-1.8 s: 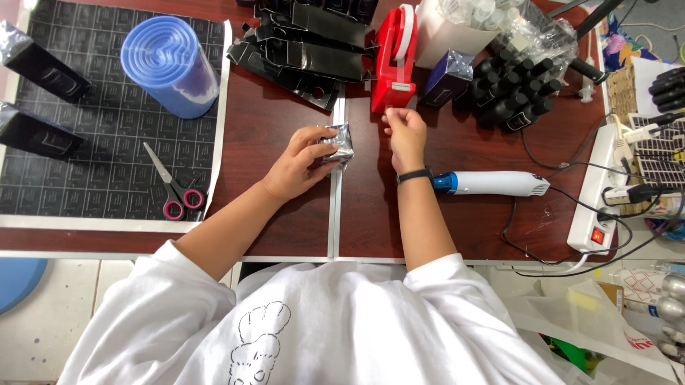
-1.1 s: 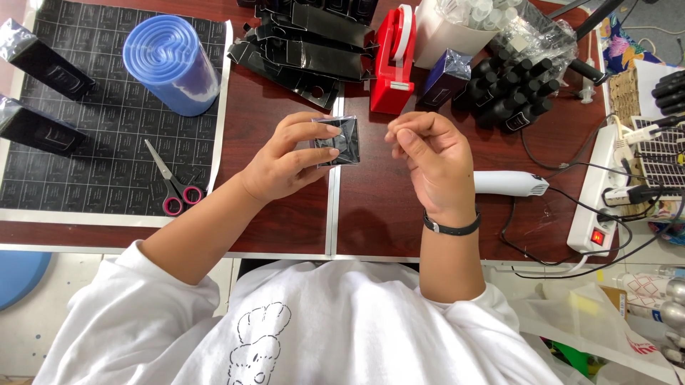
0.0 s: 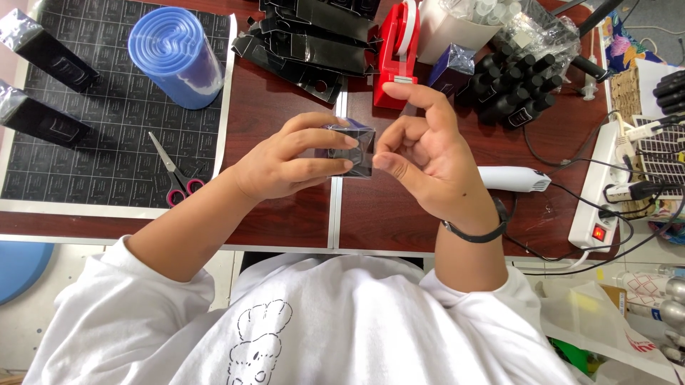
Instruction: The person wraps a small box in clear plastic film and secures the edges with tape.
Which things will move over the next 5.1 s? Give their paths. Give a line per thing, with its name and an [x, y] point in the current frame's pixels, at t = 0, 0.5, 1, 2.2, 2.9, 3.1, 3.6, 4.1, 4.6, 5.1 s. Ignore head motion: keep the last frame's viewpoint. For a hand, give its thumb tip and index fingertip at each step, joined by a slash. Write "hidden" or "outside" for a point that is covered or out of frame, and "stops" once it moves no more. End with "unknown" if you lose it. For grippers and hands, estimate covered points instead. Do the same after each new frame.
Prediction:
small dark box in clear film: [351, 150] [351, 151] [351, 149] [343, 138] [347, 145] [348, 145] [352, 149] [354, 149] [340, 142] [346, 138]
left hand: [336, 169]/[348, 166] [344, 168]/[349, 165] [342, 168]/[350, 164] [330, 162]/[342, 157] [334, 165]/[345, 161] [341, 160]/[353, 161] [344, 165]/[356, 165] [348, 163]/[360, 166] [339, 165]/[341, 156] [353, 155]/[333, 129]
right hand: [376, 156]/[391, 90] [364, 158]/[374, 92] [359, 155]/[367, 98] [364, 153]/[379, 91] [372, 145]/[355, 108] [362, 143]/[354, 100] [370, 153]/[359, 106] [357, 156]/[361, 106] [389, 142]/[380, 113] [370, 138]/[349, 139]

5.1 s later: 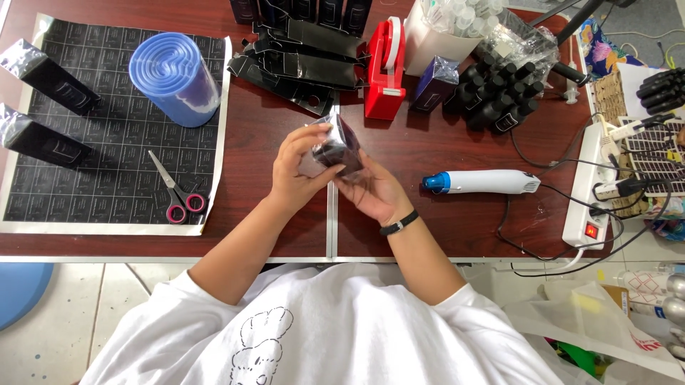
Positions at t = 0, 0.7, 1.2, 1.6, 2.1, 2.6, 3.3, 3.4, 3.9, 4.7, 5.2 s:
small dark box in clear film: [338, 149] [352, 131] [346, 141] [343, 138] [334, 139] [335, 141] [341, 144] [341, 144] [336, 144] [350, 138] [348, 138]
left hand: [345, 164]/[325, 140] [330, 157]/[319, 119] [339, 160]/[324, 126] [349, 159]/[325, 114] [350, 161]/[327, 119] [345, 162]/[326, 124] [356, 162]/[333, 120] [357, 161]/[333, 120] [339, 167]/[316, 123] [340, 177]/[330, 128] [344, 180]/[332, 132]
right hand: [362, 148]/[342, 149] [346, 156]/[347, 107] [330, 168]/[346, 137] [343, 157]/[348, 128] [354, 148]/[366, 109] [326, 160]/[343, 140] [324, 129]/[327, 126] [326, 125]/[329, 123] [330, 174]/[356, 136] [352, 156]/[351, 148] [348, 154]/[367, 121]

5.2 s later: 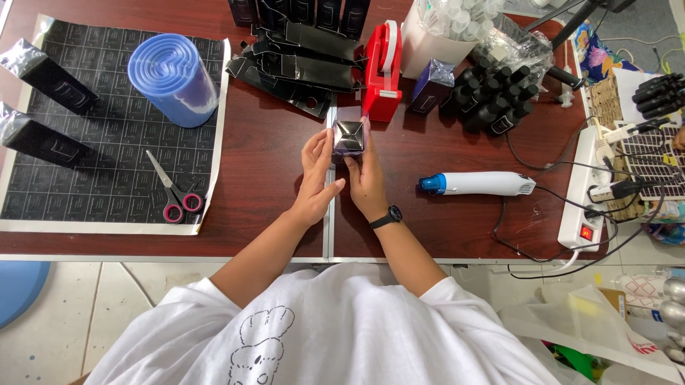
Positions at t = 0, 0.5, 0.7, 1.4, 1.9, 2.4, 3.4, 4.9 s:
left hand: [344, 180]/[333, 133] [338, 186]/[332, 131] [330, 185]/[332, 132] [325, 183]/[339, 139] [319, 178]/[341, 140] [317, 174]/[343, 141] [320, 164]/[346, 139] [350, 150]/[346, 144]
right hand: [348, 155]/[367, 122] [351, 161]/[366, 128] [354, 160]/[364, 128] [353, 161]/[350, 136] [355, 161]/[348, 138] [355, 159]/[345, 143] [356, 160]/[348, 145] [350, 157]/[352, 134]

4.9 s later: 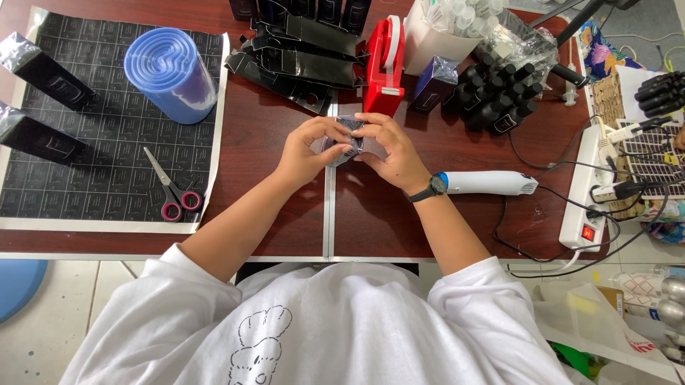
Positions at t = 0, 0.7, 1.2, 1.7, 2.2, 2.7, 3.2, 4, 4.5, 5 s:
left hand: [351, 147]/[347, 142] [351, 147]/[349, 141] [338, 122]/[335, 117] [341, 156]/[342, 135] [338, 157]/[344, 136] [339, 160]/[345, 142] [339, 165]/[346, 145] [345, 148]/[344, 144] [342, 144]/[340, 142] [342, 140]/[339, 142]

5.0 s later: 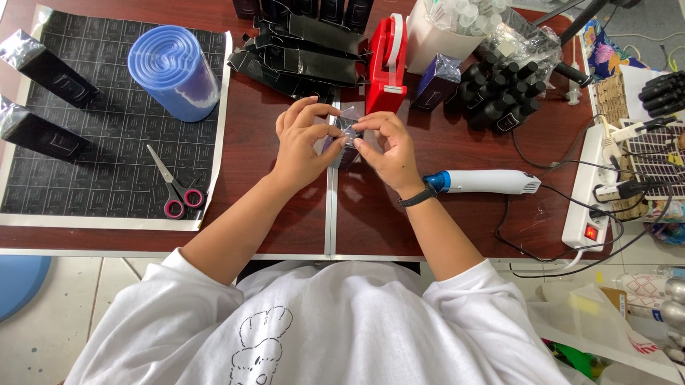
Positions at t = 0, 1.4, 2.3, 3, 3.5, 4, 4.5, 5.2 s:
left hand: [344, 139]/[340, 140] [343, 138]/[340, 136] [339, 139]/[331, 133] [350, 118]/[350, 114] [345, 123]/[344, 117] [339, 131]/[339, 124] [341, 127]/[342, 122] [332, 125]/[329, 117]
right hand: [354, 140]/[355, 130] [350, 138]/[353, 134] [350, 137]/[367, 110] [343, 142]/[353, 119] [338, 146]/[347, 123] [340, 144]/[349, 123] [339, 143]/[347, 124] [336, 143]/[343, 124]

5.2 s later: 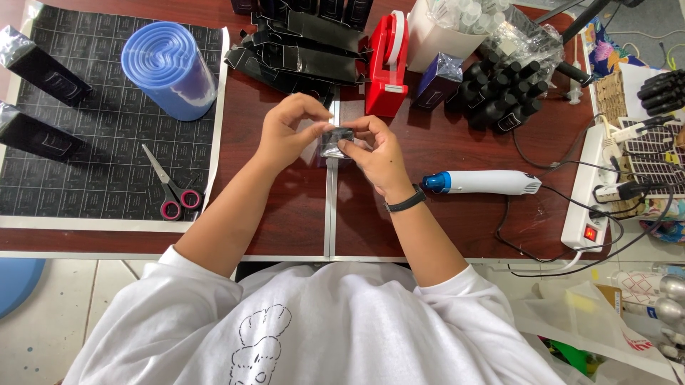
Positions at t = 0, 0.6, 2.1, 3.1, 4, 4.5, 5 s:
small dark box in clear film: [335, 145] [335, 144] [333, 141] [321, 149] stops
left hand: [332, 124]/[329, 115] [331, 140]/[332, 125] [333, 154]/[328, 137] [320, 170]/[319, 149] [324, 180]/[322, 155] [319, 168]/[322, 155] [320, 168]/[322, 156]
right hand: [335, 142]/[342, 123] [338, 139]/[345, 121] [351, 129]/[342, 121] [329, 164]/[328, 147] [334, 156]/[338, 132] [396, 87]/[403, 82] [393, 77]/[396, 84]

